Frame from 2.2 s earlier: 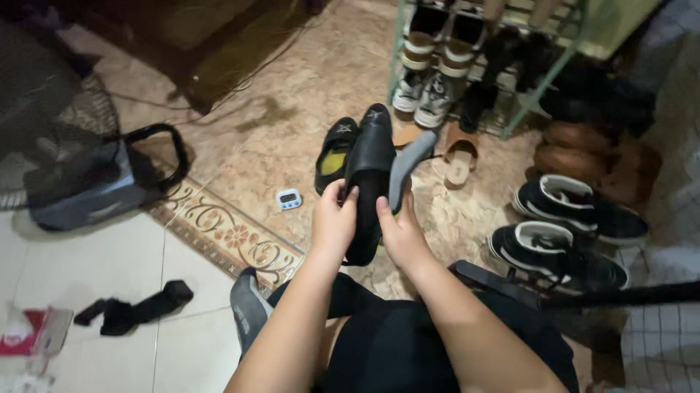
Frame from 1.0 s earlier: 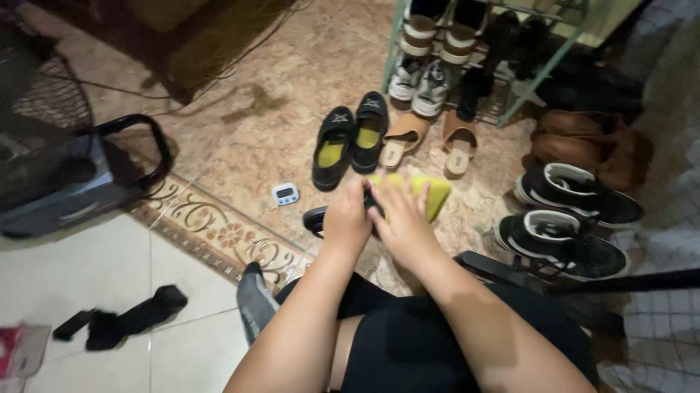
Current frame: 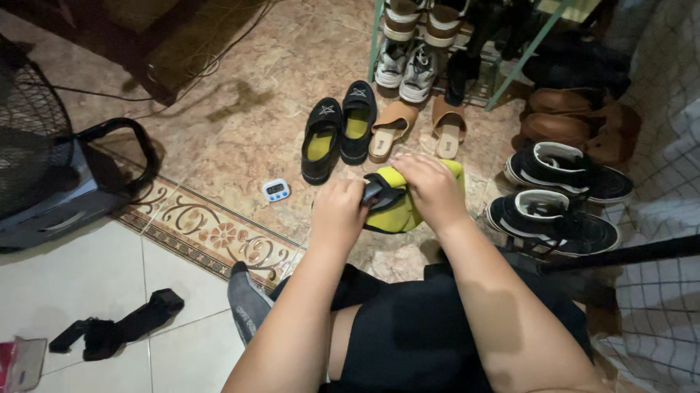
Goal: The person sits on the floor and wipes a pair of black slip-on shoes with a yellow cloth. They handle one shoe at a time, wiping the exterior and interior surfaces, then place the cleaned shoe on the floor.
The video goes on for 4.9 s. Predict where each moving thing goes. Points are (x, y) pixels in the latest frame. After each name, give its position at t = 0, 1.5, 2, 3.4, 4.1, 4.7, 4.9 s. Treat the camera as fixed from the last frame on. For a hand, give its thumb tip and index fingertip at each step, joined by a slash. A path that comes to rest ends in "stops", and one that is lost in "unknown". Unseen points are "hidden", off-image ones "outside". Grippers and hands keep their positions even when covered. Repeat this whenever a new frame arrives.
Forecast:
black pointed slingback shoe: (377, 194) (371, 140) (400, 189) (349, 156) (367, 164) (417, 165) (408, 171)
yellow and grey cloth: (402, 199) (391, 173) (431, 158) (399, 195) (395, 175) (413, 238) (403, 232)
left hand: (371, 201)/(364, 185) (355, 187)/(353, 161) (395, 204)/(386, 187) (344, 178)/(338, 172) (360, 184)/(352, 174) (403, 201)/(393, 184) (396, 206)/(387, 188)
right hand: (412, 176)/(397, 161) (380, 179)/(407, 149) (439, 143)/(453, 127) (410, 166)/(413, 160) (391, 190)/(388, 169) (419, 173)/(429, 165) (405, 185)/(419, 169)

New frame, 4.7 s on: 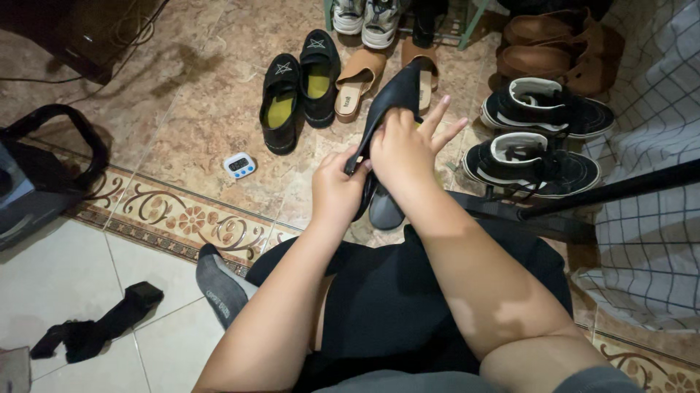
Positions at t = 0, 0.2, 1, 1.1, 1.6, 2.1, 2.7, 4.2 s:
black pointed slingback shoe: (381, 122) (372, 131) (325, 125) (319, 122) (337, 131) (361, 138) (343, 131) (367, 150)
yellow and grey cloth: (385, 202) (375, 196) (342, 161) (349, 150) (389, 113) (410, 108) (383, 138) (406, 130)
left hand: (369, 165)/(357, 147) (363, 170)/(352, 152) (316, 151)/(314, 146) (312, 149)/(308, 146) (326, 153)/(324, 149) (342, 162)/(338, 159) (333, 155)/(330, 143) (342, 167)/(337, 151)
right hand: (383, 131)/(394, 121) (371, 147)/(385, 126) (345, 165)/(329, 151) (368, 126)/(354, 109) (377, 124)/(376, 98) (408, 96)/(414, 63) (383, 110)/(382, 95) (394, 130)/(391, 107)

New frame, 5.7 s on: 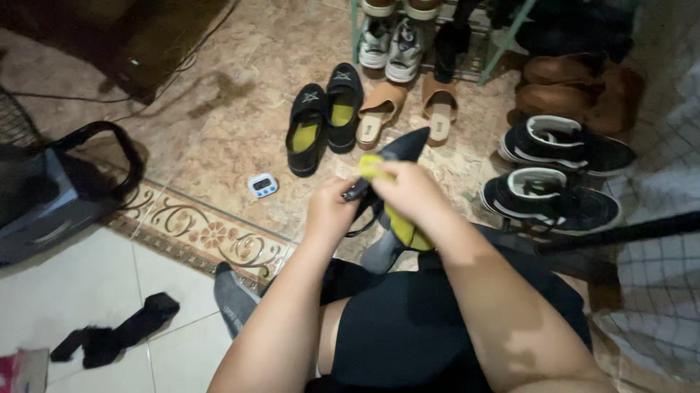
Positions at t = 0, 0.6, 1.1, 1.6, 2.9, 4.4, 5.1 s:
black pointed slingback shoe: (381, 169) (377, 170) (381, 173) (379, 184) (376, 176) (318, 145) (351, 151)
yellow and grey cloth: (396, 213) (392, 215) (373, 205) (401, 170) (395, 164) (380, 215) (412, 209)
left hand: (356, 194)/(356, 177) (354, 196)/(354, 179) (359, 193)/(358, 180) (362, 196)/(364, 180) (361, 190)/(356, 175) (320, 167)/(317, 162) (317, 172)/(300, 130)
right hand: (377, 182)/(372, 172) (372, 184)/(373, 174) (354, 187)/(352, 172) (392, 161)/(395, 158) (391, 164)/(387, 147) (358, 190)/(366, 190) (389, 180)/(385, 176)

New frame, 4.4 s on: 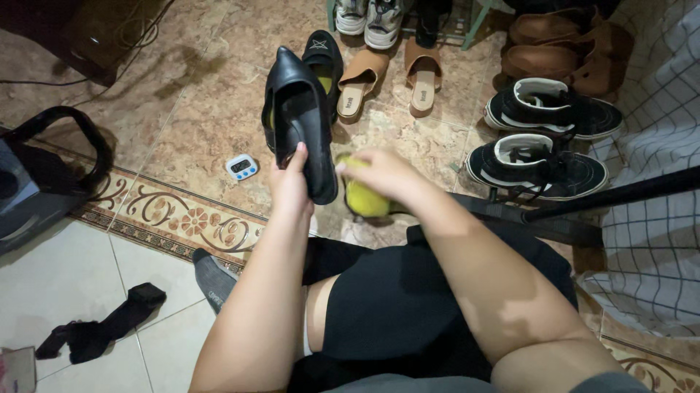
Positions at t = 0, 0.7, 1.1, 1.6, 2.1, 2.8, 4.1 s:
black pointed slingback shoe: (300, 122) (334, 127) (344, 185) (360, 142) (355, 126) (355, 127) (360, 142)
yellow and grey cloth: (367, 194) (400, 186) (425, 205) (478, 81) (453, 117) (407, 128) (383, 161)
left hand: (303, 145)/(300, 140) (299, 152)/(278, 107) (314, 192)/(323, 139) (341, 175)/(322, 130) (335, 161)/(310, 121) (333, 163)/(313, 119) (340, 169)/(324, 124)
right hand: (344, 168)/(352, 168) (375, 157)/(371, 153) (394, 194)/(387, 189) (467, 77)/(498, 47) (403, 129)/(395, 112) (419, 118)/(405, 94) (387, 150)/(372, 142)

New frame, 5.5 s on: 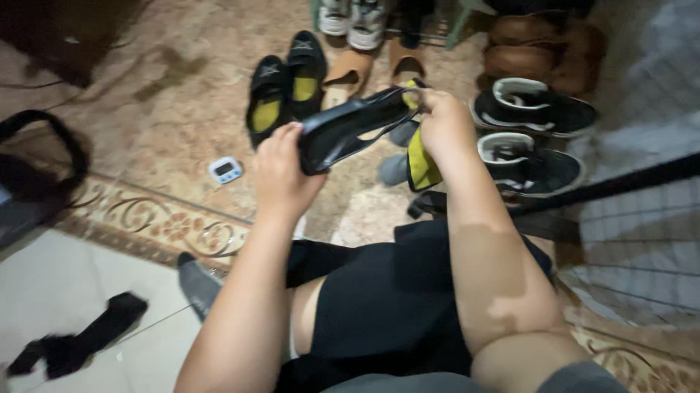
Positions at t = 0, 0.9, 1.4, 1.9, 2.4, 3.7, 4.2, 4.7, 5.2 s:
black pointed slingback shoe: (345, 129) (339, 136) (335, 132) (351, 145) (343, 115) (333, 178) (344, 183) (295, 169) (345, 182)
yellow and grey cloth: (416, 153) (356, 155) (362, 159) (383, 182) (360, 174) (339, 151) (359, 162) (294, 153) (363, 140)
left hand: (323, 165)/(297, 124) (311, 159)/(313, 122) (314, 161)/(275, 112) (330, 171)/(311, 120) (335, 165)/(299, 123) (309, 160)/(309, 141) (323, 163)/(328, 148) (269, 156)/(268, 139) (322, 166)/(323, 157)
right hand: (428, 115)/(412, 95) (368, 132)/(366, 101) (379, 124)/(369, 90) (367, 130)/(355, 107) (373, 120)/(368, 95) (340, 143)/(326, 117) (354, 132)/(337, 107) (304, 188)/(293, 135) (361, 114)/(363, 83)

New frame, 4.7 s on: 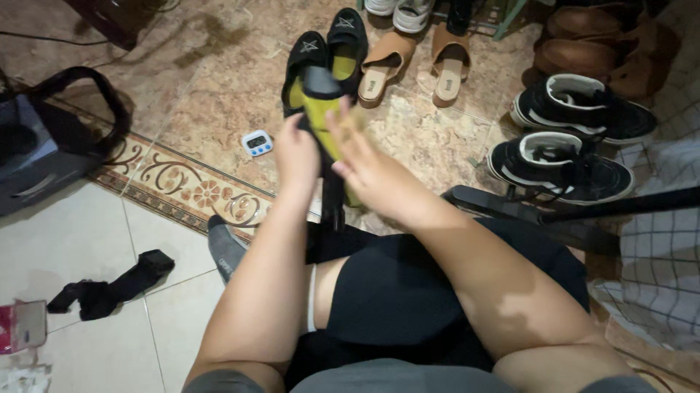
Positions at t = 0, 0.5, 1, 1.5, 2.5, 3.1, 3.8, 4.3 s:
black pointed slingback shoe: (326, 147) (375, 166) (360, 164) (326, 147) (360, 184) (346, 156) (348, 154) (342, 154)
yellow and grey cloth: (330, 129) (401, 124) (400, 96) (345, 160) (408, 179) (357, 169) (378, 129) (376, 129)
left hand: (301, 131)/(302, 115) (354, 147)/(356, 137) (341, 139)/(345, 129) (302, 127)/(306, 116) (364, 167)/(355, 160) (343, 135)/(346, 132) (343, 134)/(348, 130) (336, 135)/(344, 134)
right hand: (336, 166)/(332, 110) (403, 96)/(408, 64) (406, 115)/(397, 79) (346, 186)/(325, 157) (377, 139)/(385, 102) (355, 182)/(351, 162) (385, 149)/(361, 114) (385, 146)/(366, 121)

